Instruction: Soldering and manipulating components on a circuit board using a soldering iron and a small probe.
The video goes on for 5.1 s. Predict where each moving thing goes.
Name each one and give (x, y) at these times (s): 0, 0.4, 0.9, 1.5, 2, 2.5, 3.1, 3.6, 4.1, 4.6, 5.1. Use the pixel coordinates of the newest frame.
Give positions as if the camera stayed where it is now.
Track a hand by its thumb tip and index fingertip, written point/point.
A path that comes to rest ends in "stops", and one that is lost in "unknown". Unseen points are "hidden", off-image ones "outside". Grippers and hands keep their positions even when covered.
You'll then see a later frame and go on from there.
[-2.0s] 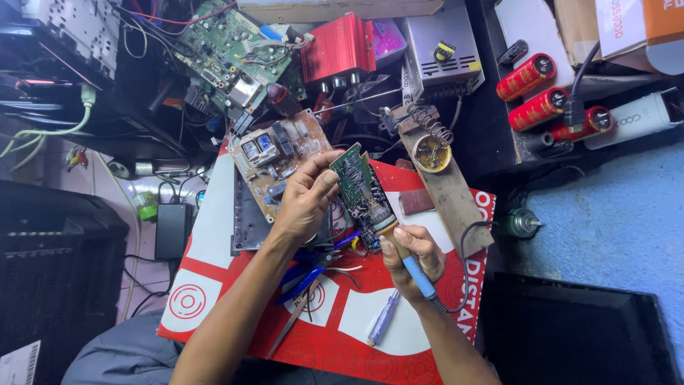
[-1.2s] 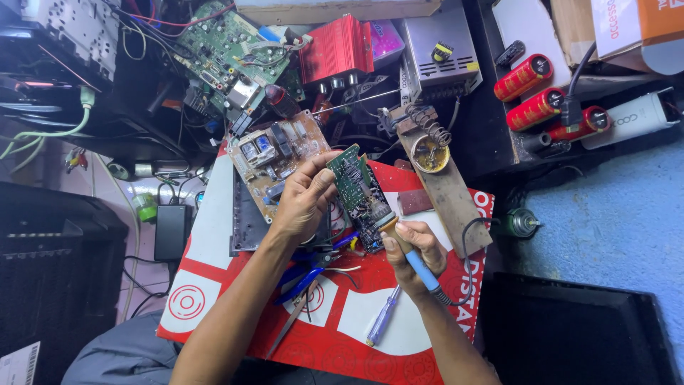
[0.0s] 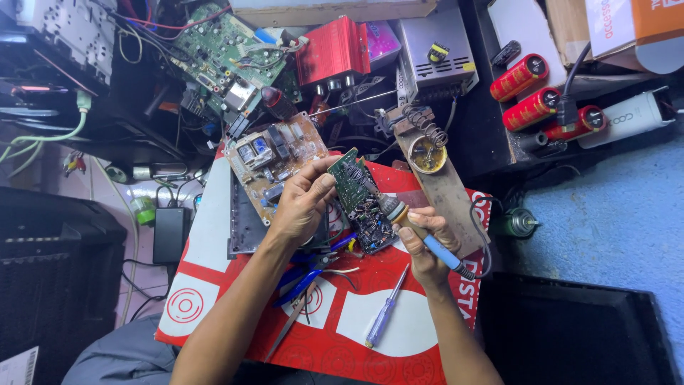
small green circuit board: (349, 182) (349, 181) (349, 181) (350, 182) (352, 185) (353, 187) (352, 185) (352, 186) (354, 187) (358, 193) (374, 212)
blue-handled soldering iron: (406, 220) (408, 220) (407, 221) (408, 220) (411, 221) (412, 220) (413, 221) (412, 221) (413, 221) (431, 218) (438, 214)
left hand: (335, 175)/(340, 158) (335, 174)/(341, 157) (333, 173)/(340, 156) (333, 174)/(334, 162) (333, 174)/(333, 162) (333, 174)/(334, 162) (330, 178)/(326, 169) (332, 178)/(327, 169) (337, 174)/(342, 165) (341, 182)/(342, 174) (366, 212)/(362, 191)
right hand: (403, 228)/(409, 219) (407, 228)/(411, 219) (405, 227)/(410, 218) (405, 227)/(410, 217) (411, 227)/(415, 216) (411, 227)/(415, 218) (408, 229)/(411, 220) (409, 228)/(413, 220) (409, 228)/(412, 218) (437, 224)/(438, 215) (445, 223)/(448, 217)

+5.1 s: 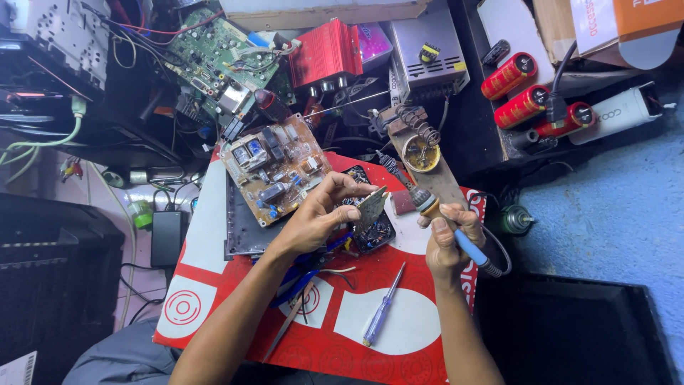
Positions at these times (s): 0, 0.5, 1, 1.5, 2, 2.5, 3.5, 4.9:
small green circuit board: (369, 211) (350, 193) (364, 190) (365, 189) (365, 189) (373, 201) (366, 199) (353, 178)
blue-handled soldering iron: (433, 212) (428, 210) (419, 207) (417, 205) (418, 206) (419, 205) (424, 204) (434, 211)
left hand: (360, 211)/(356, 190) (328, 174)/(344, 163) (372, 211)/(352, 177) (370, 209)/(351, 195) (369, 209)/(350, 197) (375, 224)/(361, 206) (357, 205)/(347, 196) (353, 197)/(340, 186)
right hand: (440, 220)/(442, 214) (434, 220)/(436, 212) (423, 224)/(427, 206) (420, 223)/(426, 205) (414, 220)/(419, 204) (413, 221)/(420, 203) (420, 221)/(427, 204) (440, 220)/(445, 213)

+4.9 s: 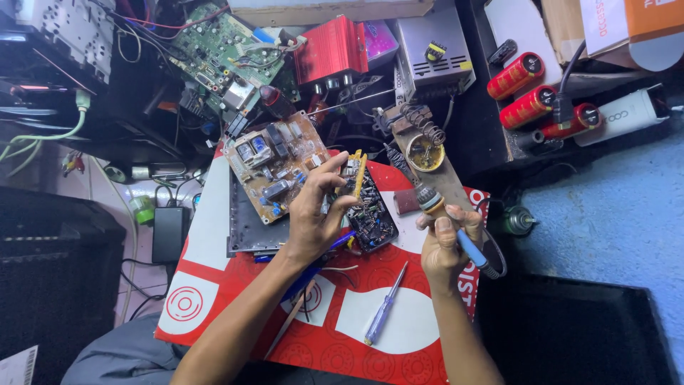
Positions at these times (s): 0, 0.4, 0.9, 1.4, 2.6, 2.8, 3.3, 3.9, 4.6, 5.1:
blue-handled soldering iron: (437, 211) (423, 222) (410, 225) (407, 227) (392, 234) (392, 235) (393, 234) (393, 237) (394, 236) (402, 230)
left hand: (357, 196)/(344, 185) (335, 174)/(334, 173) (332, 170)/(336, 168) (332, 170)/(335, 169) (329, 166)/(325, 167) (330, 167)/(326, 167) (332, 169)/(327, 168) stops
right hand: (444, 220)/(448, 213) (427, 229)/(431, 221) (415, 234)/(418, 225) (408, 232)/(412, 223) (389, 241)/(393, 234) (389, 240)/(393, 233) (390, 242)/(396, 235) (386, 244)/(394, 236) (385, 243)/(393, 236) (399, 236)/(405, 227)

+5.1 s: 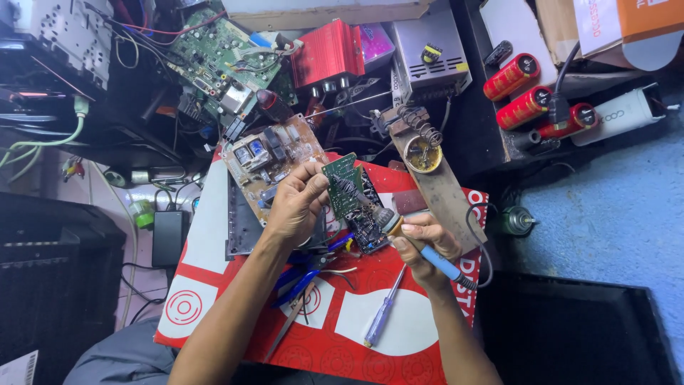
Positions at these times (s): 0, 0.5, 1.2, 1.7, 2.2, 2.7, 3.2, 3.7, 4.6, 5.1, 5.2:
left hand: (329, 175)/(327, 173) (329, 172)/(329, 173) (327, 175)/(322, 175) (320, 173)/(323, 174) (321, 173)/(320, 176) (326, 173)/(323, 175) (324, 174)/(321, 175) (324, 175)/(320, 174) (316, 169)/(338, 158) (324, 172)/(338, 158) (325, 173)/(339, 159)

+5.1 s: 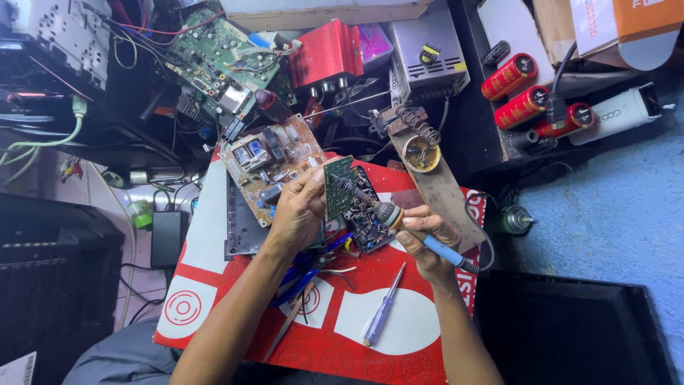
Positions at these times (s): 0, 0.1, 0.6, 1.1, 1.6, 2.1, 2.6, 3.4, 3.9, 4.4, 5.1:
blue-handled soldering iron: (402, 224) (402, 223) (399, 223) (401, 223) (400, 224) (394, 227) (389, 228) (386, 233) stops
left hand: (323, 171)/(337, 157) (324, 172)/(338, 158) (325, 169)/(339, 159) (327, 169)/(342, 163) (326, 168)/(339, 163) (325, 166)/(337, 156) (311, 161)/(327, 170) (305, 167)/(312, 176) (314, 163)/(322, 173) (320, 166)/(319, 171) (326, 169)/(321, 169)
right hand: (401, 233)/(407, 224) (402, 232)/(409, 223) (397, 232)/(404, 223) (400, 232)/(407, 223) (399, 231)/(406, 222) (393, 235)/(399, 226) (385, 236)/(393, 227) (377, 241)/(383, 232) stops

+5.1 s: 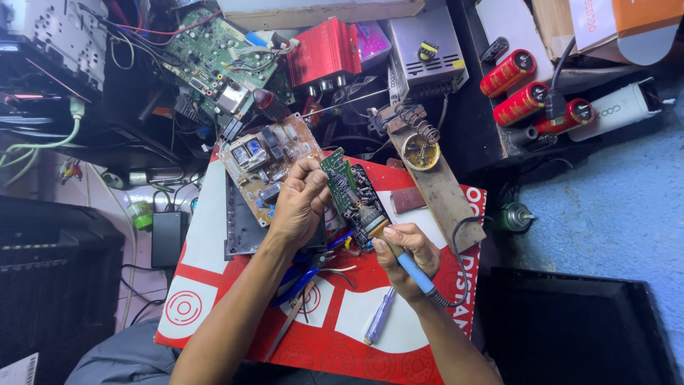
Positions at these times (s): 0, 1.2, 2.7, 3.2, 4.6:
small green circuit board: (340, 181) (341, 183) (332, 168) (340, 186) (340, 184)
blue-handled soldering iron: (385, 235) (395, 231) (409, 215) (402, 224) (390, 233)
left hand: (325, 169)/(320, 169) (326, 176)/(320, 171) (337, 183)/(321, 176) (319, 174)/(319, 170) (324, 173)/(319, 168)
right hand: (378, 241)/(384, 234) (387, 235)/(393, 228) (412, 220)/(414, 214) (395, 231)/(402, 225) (386, 240)/(390, 231)

